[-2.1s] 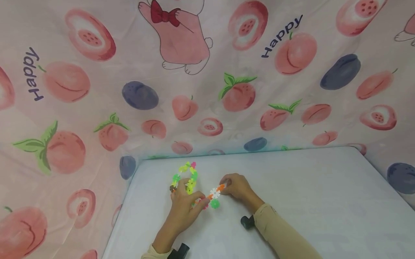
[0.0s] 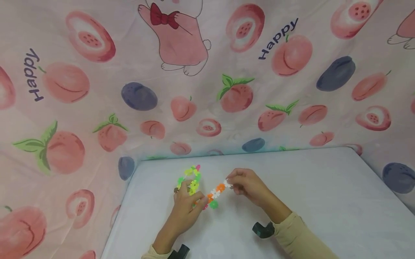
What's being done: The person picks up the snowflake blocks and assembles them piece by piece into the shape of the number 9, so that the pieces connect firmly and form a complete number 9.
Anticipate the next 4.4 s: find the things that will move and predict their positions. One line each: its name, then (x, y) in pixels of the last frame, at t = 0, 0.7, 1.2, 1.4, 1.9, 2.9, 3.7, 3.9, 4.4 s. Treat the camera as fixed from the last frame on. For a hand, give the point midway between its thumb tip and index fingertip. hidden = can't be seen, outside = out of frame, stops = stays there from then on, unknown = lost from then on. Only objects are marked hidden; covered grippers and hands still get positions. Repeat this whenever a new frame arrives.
white snowflake block: (228, 183) (227, 185) (227, 185) (227, 185) (227, 186) (224, 183) (220, 181) stops
right hand: (228, 180) (227, 183) (227, 184) (227, 184) (227, 185) (226, 180) (216, 196) (215, 200) (217, 203)

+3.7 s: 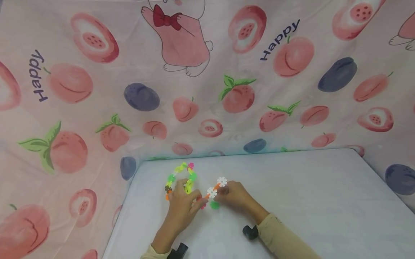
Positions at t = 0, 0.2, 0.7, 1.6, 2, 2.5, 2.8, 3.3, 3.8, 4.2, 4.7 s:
multicolored snowflake block assembly: (189, 187) (188, 187) (188, 187) (189, 188) (188, 189) (190, 189) (191, 189) (194, 189) (198, 188) (211, 187) (217, 185)
white snowflake block: (222, 181) (221, 181) (221, 182) (222, 185) (222, 186) (224, 188) (226, 189) (227, 188) (230, 186) (232, 179) (218, 158)
green snowflake block: (215, 205) (213, 204) (216, 204) (230, 185) (230, 182) (230, 184) (231, 184) (231, 182) (234, 181) (239, 172) (222, 150)
left hand: (204, 202) (204, 202) (204, 202) (204, 204) (204, 205) (205, 206) (205, 206) (207, 207) (211, 205) (214, 198) (211, 180)
right hand: (217, 196) (216, 201) (218, 204) (230, 184) (231, 181) (232, 183) (232, 183) (232, 182) (235, 181) (239, 173) (238, 183)

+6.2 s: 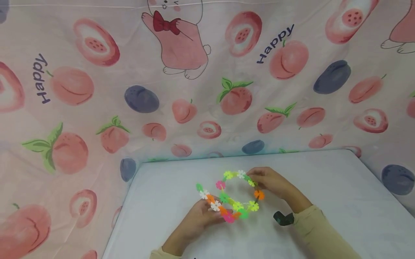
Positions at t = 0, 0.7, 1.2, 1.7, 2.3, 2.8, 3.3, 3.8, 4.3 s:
multicolored snowflake block assembly: (236, 202) (240, 199) (240, 196) (240, 196) (240, 196) (242, 197) (244, 196) (246, 196) (249, 198)
white snowflake block: (204, 194) (214, 200) (214, 201) (216, 201) (216, 205) (220, 211) (226, 217) (232, 223) (236, 224)
green snowflake block: (199, 188) (207, 196) (208, 197) (210, 199) (209, 201) (213, 207) (219, 215) (225, 223) (230, 224)
left hand: (224, 204) (233, 207) (235, 205) (231, 206) (215, 202) (217, 207) (221, 218) (226, 224) (230, 225)

